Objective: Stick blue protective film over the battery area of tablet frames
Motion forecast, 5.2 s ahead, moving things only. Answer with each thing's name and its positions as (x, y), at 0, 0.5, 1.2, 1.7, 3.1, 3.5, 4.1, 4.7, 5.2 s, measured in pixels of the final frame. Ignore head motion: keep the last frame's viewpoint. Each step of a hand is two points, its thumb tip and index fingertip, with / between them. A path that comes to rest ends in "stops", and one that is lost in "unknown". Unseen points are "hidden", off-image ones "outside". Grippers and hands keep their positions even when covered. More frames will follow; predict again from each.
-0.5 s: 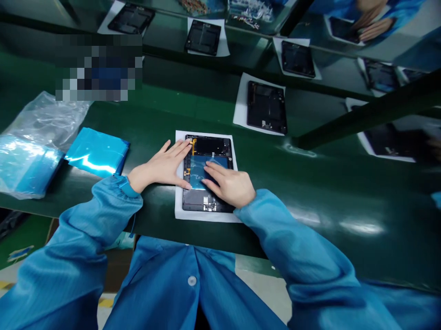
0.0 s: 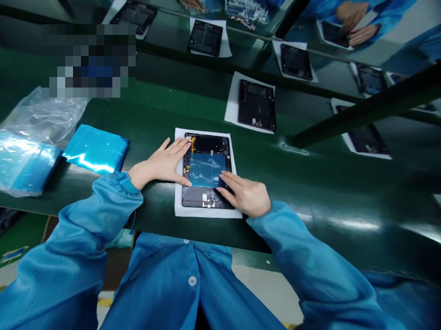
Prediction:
black tablet frame on white sheet: (207, 171) (207, 171) (207, 171) (207, 171) hidden (252, 104) (238, 102) stops
black tablet frame on white sheet: (257, 105) (257, 105) (257, 105) (257, 105) (219, 90) (211, 92) (204, 96) (205, 175) (208, 179)
left hand: (192, 186)/(190, 143) (192, 183)/(190, 141) (191, 185)/(190, 143) (191, 186)/(189, 143) (193, 98)/(180, 94) (188, 106)/(180, 101) (168, 97)/(169, 97) (131, 158)/(119, 151) (117, 153)/(112, 155)
right hand: (218, 184)/(218, 174) (222, 195)/(222, 185) (198, 188)/(197, 176) (189, 173)/(191, 158) unknown

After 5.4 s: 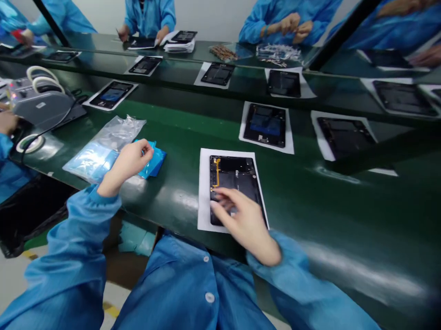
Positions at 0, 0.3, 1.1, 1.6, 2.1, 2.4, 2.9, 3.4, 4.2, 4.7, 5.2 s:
blue protective film: (149, 159) (192, 168) (191, 133) (196, 178) (209, 189) (226, 190) (246, 191) (250, 197) stops
left hand: (156, 153)/(153, 157) (196, 176)/(191, 181) (176, 125)/(164, 132) (192, 173)/(186, 180) (216, 186)/(216, 174) (230, 183)/(230, 167) (215, 206)/(213, 202) stops
right hand: (211, 200)/(212, 189) (183, 187)/(188, 170) (131, 233)/(135, 228) (182, 229)/(185, 224) (241, 200)/(233, 197) (248, 193)/(242, 193) (257, 187)/(263, 193) (256, 191)/(265, 195) stops

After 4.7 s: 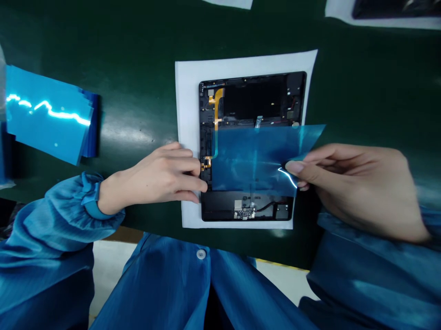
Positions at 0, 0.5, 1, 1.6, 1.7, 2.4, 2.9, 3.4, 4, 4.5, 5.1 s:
blue protective film: (260, 159) (256, 157) (254, 158) (253, 158) (253, 157) (252, 157) (247, 157) (244, 156) (240, 160) stops
right hand: (279, 165)/(289, 165) (277, 165)/(289, 166) (276, 167)/(286, 166) (274, 167)/(284, 164) (274, 168)/(284, 163) (287, 164)/(289, 161) (279, 161)/(286, 157) (282, 158)/(295, 136) (222, 176)/(214, 153) (228, 175)/(222, 156) (266, 187)/(258, 171)

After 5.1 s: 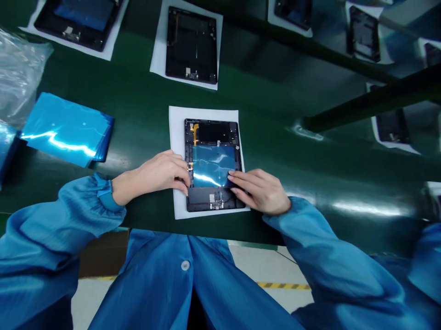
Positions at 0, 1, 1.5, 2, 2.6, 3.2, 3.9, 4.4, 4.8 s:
black tablet frame on white sheet: (214, 165) (214, 165) (210, 165) (238, 76) (252, 58) stops
black tablet frame on white sheet: (192, 46) (192, 46) (192, 46) (192, 46) (158, 8) (217, 169) (216, 162) stops
blue protective film: (214, 166) (214, 166) (211, 165) (241, 73) (250, 59) stops
blue protective film: hidden hidden hidden hidden hidden hidden (73, 136) (187, 190) (192, 174)
left hand: (189, 192)/(186, 187) (198, 118)/(195, 107) (204, 113)/(200, 114) (129, 33)/(112, 30) (101, 18)/(107, 17) (126, 153)/(110, 145) (71, 131)/(67, 143) (192, 194)/(185, 204) (196, 191)/(187, 200)
right hand: (230, 183)/(224, 174) (190, 167)/(190, 148) (235, 159)/(239, 144) (253, 84)/(253, 100) (216, 84)/(210, 91) (243, 168)/(230, 174) (241, 168)/(236, 167) (180, 213)/(182, 172) (193, 200)/(195, 194)

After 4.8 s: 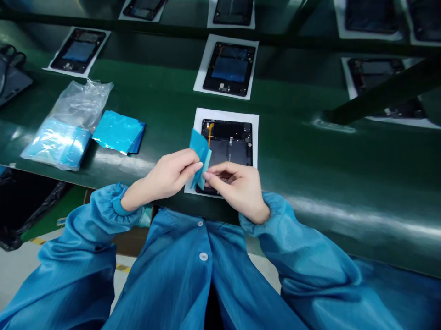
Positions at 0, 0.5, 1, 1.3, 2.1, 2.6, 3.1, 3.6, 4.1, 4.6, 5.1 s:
blue protective film: (199, 154) (126, 85) (162, 131) (179, 141) (210, 160) (234, 155) (239, 162) (240, 163) (239, 163) (236, 163) (234, 162)
pale blue film backing: (206, 167) (105, 231) hidden hidden hidden hidden hidden hidden hidden hidden hidden
left hand: (201, 165)/(194, 175) (106, 78)/(92, 103) (147, 134)/(144, 146) (171, 152)/(168, 166) (201, 157)/(201, 138) (202, 172)/(201, 173) (204, 175)/(201, 177) (206, 174)/(200, 178) (206, 174)/(200, 177) (205, 173)/(200, 173) (204, 174)/(200, 173)
right hand: (199, 174)/(202, 173) (130, 231)/(133, 235) (122, 229)/(135, 230) (181, 170)/(184, 167) (239, 166)/(231, 166) (246, 154)/(253, 156) (249, 161)/(255, 159) (248, 160)/(254, 159) (249, 161)/(255, 160) (247, 160)/(253, 160) (246, 160)/(251, 159)

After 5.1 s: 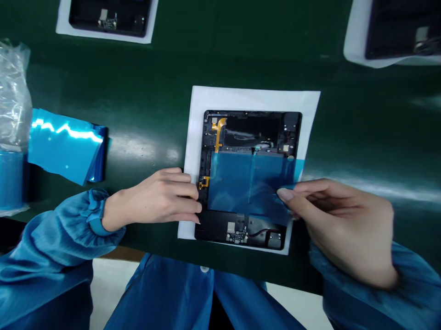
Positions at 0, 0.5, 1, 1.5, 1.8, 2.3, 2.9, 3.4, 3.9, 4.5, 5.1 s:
black tablet frame on white sheet: (247, 180) (247, 180) (247, 180) (247, 180) (247, 180) (247, 180) (247, 180) (247, 180) (247, 180) (247, 180) (228, 180)
blue protective film: (252, 186) (252, 186) (244, 190) (239, 187) (239, 187) (239, 187) (239, 187) (239, 187) (239, 187) (239, 187) (228, 179)
left hand: (201, 220)/(196, 211) (200, 218)/(197, 210) (215, 195)/(218, 185) (235, 185)/(270, 181) (203, 202)/(213, 121) (204, 205)/(215, 125) unknown
right hand: (275, 192)/(284, 189) (275, 192)/(284, 189) (297, 188)/(301, 178) (310, 185)/(301, 181) (219, 217)/(213, 189) (213, 208)/(210, 180) (230, 189)/(236, 162) (223, 220)/(225, 196) (258, 193)/(260, 167) (288, 190)/(278, 179) (271, 188)/(275, 162)

